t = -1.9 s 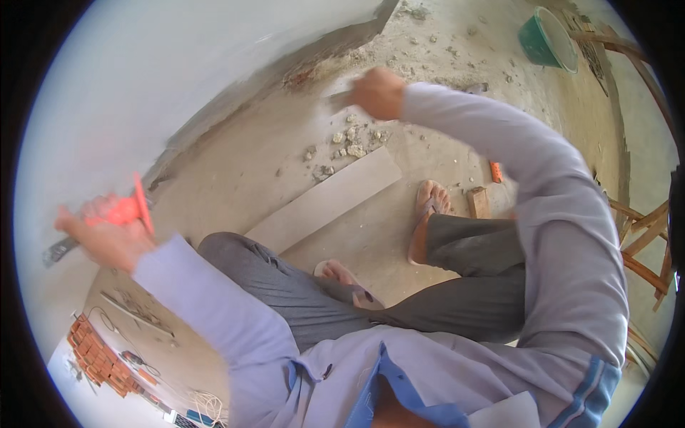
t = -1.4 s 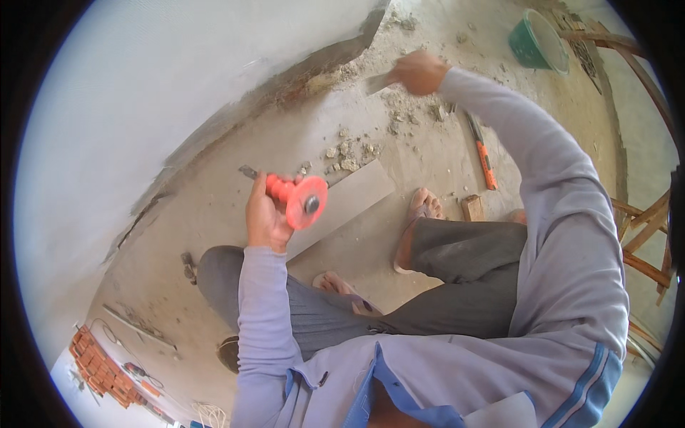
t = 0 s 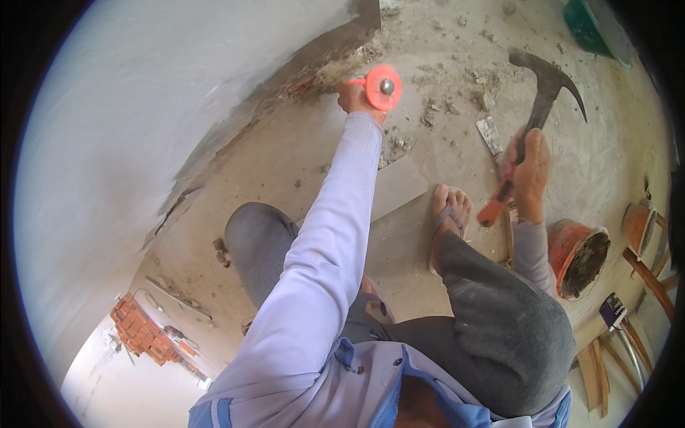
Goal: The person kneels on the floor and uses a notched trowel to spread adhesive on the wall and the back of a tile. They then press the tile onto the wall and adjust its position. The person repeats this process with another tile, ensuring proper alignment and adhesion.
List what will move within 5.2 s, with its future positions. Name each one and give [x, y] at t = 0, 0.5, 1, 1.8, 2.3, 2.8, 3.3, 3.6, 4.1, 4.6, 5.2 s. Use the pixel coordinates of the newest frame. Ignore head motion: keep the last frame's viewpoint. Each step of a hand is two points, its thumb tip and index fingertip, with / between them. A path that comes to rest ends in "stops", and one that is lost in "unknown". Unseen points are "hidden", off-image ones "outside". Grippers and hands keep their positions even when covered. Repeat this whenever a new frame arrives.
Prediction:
chisel with orange hand guard: [370, 86] [375, 73] [370, 79] [356, 127] [158, 238] [136, 226] [141, 217] stops
putty knife with red handle: [493, 144] [493, 144] [493, 144] [493, 144] [493, 144] [446, 154] [270, 141] [395, 74] [357, 85] [296, 144] [299, 122]
claw hammer with orange and black handle: [530, 134] [456, 138] [437, 144] [503, 130] [529, 131] [492, 160] stops
left hand: [348, 80]/[354, 80] [365, 69]/[359, 70] [348, 74]/[354, 73] [339, 110]/[348, 116] [124, 237]/[119, 221] [101, 204]/[101, 226] [101, 198]/[112, 214] [102, 198]/[114, 211] [104, 202]/[112, 212] [109, 203]/[110, 213] [107, 197]/[115, 211]
right hand: [537, 130]/[517, 141] [457, 122]/[444, 143] [435, 129]/[430, 151] [510, 121]/[494, 131] [527, 134]/[538, 127] [488, 161]/[479, 136] [314, 122]/[294, 125] [441, 66]/[417, 69] [407, 71]/[376, 78] [346, 148]/[333, 128] [348, 126]/[334, 114]

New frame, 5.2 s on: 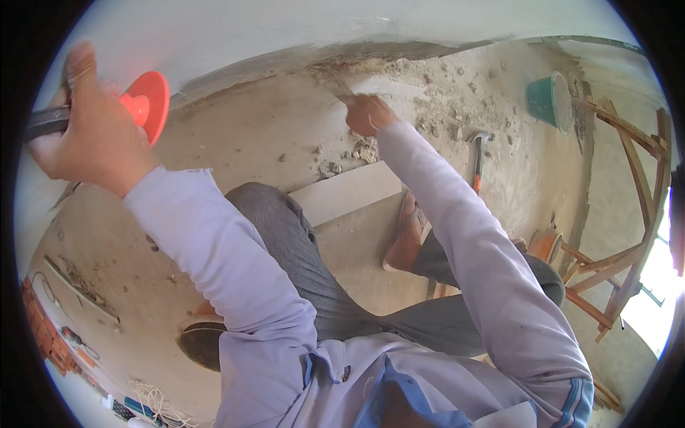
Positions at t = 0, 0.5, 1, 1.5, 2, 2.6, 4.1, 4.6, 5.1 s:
chisel with orange hand guard: [116, 111] [115, 116] [90, 129] [89, 123] [91, 123] [90, 127] [102, 127] stops
putty knife with red handle: [345, 93] [334, 101] [354, 103] [374, 105] [273, 103] [408, 92] [329, 99] [348, 96] [396, 109]
left hand: [98, 45]/[87, 82] [101, 36]/[78, 84] [99, 59]/[74, 106] [97, 55]/[70, 103] [102, 55]/[82, 101] [103, 53]/[82, 101] [95, 72]/[69, 107] [86, 87]/[68, 116] [85, 87]/[66, 119]
right hand: [354, 117]/[341, 102] [341, 114]/[336, 104] [204, 150]/[204, 147] [391, 108]/[372, 100] [286, 139]/[278, 130] [422, 100]/[419, 98] [348, 111]/[328, 103] [362, 110]/[342, 98] [414, 125]/[391, 110]

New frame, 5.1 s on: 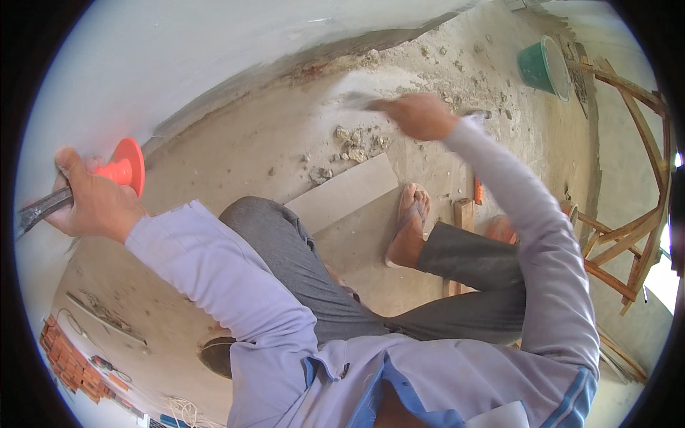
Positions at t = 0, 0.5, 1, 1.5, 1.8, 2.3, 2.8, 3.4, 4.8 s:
chisel with orange hand guard: [94, 182] [95, 182] [99, 176] [96, 176] [91, 194] [254, 201] [288, 218] [306, 247] [328, 250]
putty knife with red handle: [369, 104] [391, 87] [334, 101] [353, 104] [391, 90] [442, 76] [385, 95] [370, 101] [406, 109]
left hand: [72, 149]/[62, 178] [73, 142]/[59, 175] [76, 134]/[67, 167] [77, 135]/[69, 165] [90, 149]/[64, 159] [265, 230]/[256, 226] [290, 238]/[274, 229] [305, 260]/[299, 252] [331, 252]/[330, 245]
right hand: [397, 116]/[372, 105] [408, 111]/[389, 93] [356, 115]/[337, 102] [375, 105]/[351, 103] [462, 75]/[457, 74] [448, 81]/[430, 75] [390, 104]/[381, 97] [373, 95]/[362, 89] [432, 112]/[412, 104]

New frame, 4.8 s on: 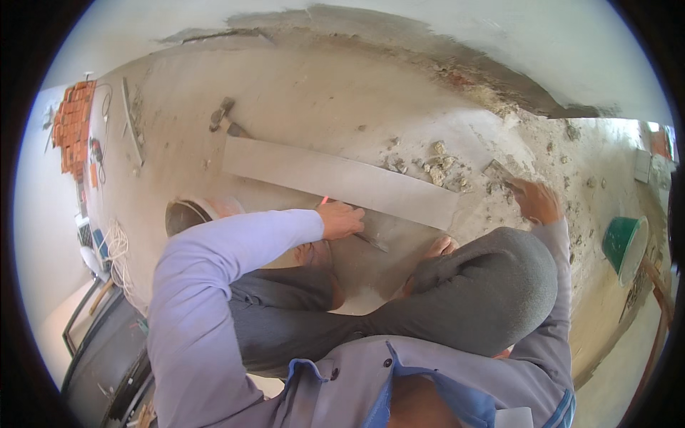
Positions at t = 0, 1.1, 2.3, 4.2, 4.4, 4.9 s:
chisel with orange hand guard: [348, 225] [359, 250] stops
putty knife with red handle: [505, 178] [505, 200] stops
long beige skirting tile: [337, 178] [339, 182] [409, 76] [399, 67] [400, 68] [396, 61]
left hand: [347, 234]/[352, 229] [285, 146]/[265, 170] [358, 41]/[332, 60] [331, 40]/[297, 49] [327, 43]/[290, 52] [291, 34]/[265, 48]
right hand: [522, 200]/[512, 179] [445, 217]/[454, 190] [530, 137]/[530, 135] [517, 122]/[517, 123] stops

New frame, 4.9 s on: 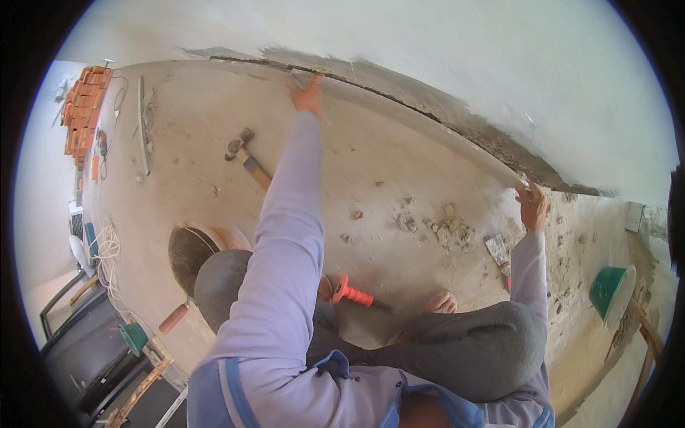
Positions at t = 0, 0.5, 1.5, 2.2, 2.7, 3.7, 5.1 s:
left hand: [320, 74]/[290, 83] [324, 74]/[299, 76] [321, 75]/[302, 77] [334, 73]/[310, 85] [333, 73]/[303, 91] [331, 94]/[326, 77] [300, 78]/[299, 77]
right hand: [519, 187]/[523, 182] [518, 187]/[523, 181] [517, 183]/[520, 179] [527, 183]/[532, 176] [528, 181]/[534, 179] [519, 187]/[522, 181] [508, 187]/[508, 190]

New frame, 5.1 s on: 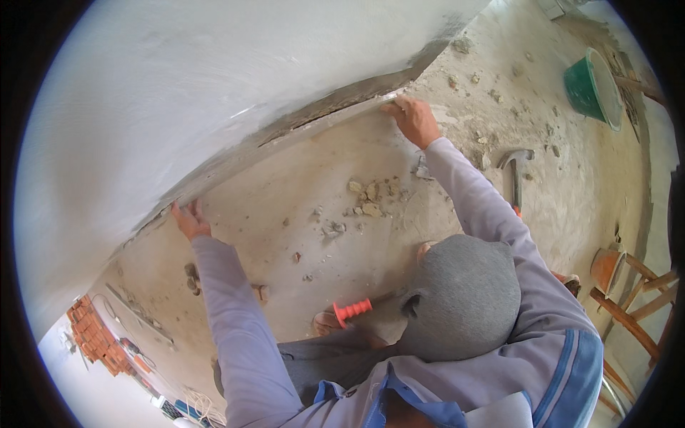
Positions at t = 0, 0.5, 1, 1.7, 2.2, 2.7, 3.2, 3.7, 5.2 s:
long beige skirting tile: [276, 148] [276, 147] [270, 153] [422, 75] [416, 75] [416, 78] [419, 80] [304, 132] [265, 133]
left hand: [174, 202]/[176, 198] [173, 202]/[175, 200] [161, 216]/[163, 217] unknown
right hand: [387, 107]/[392, 108] [386, 107]/[394, 109] [381, 111]/[380, 103] [374, 125]/[374, 108] [374, 126]/[374, 112] [374, 127]/[374, 109] [373, 124]/[372, 109] [374, 117]/[373, 108] [390, 71]/[423, 80]

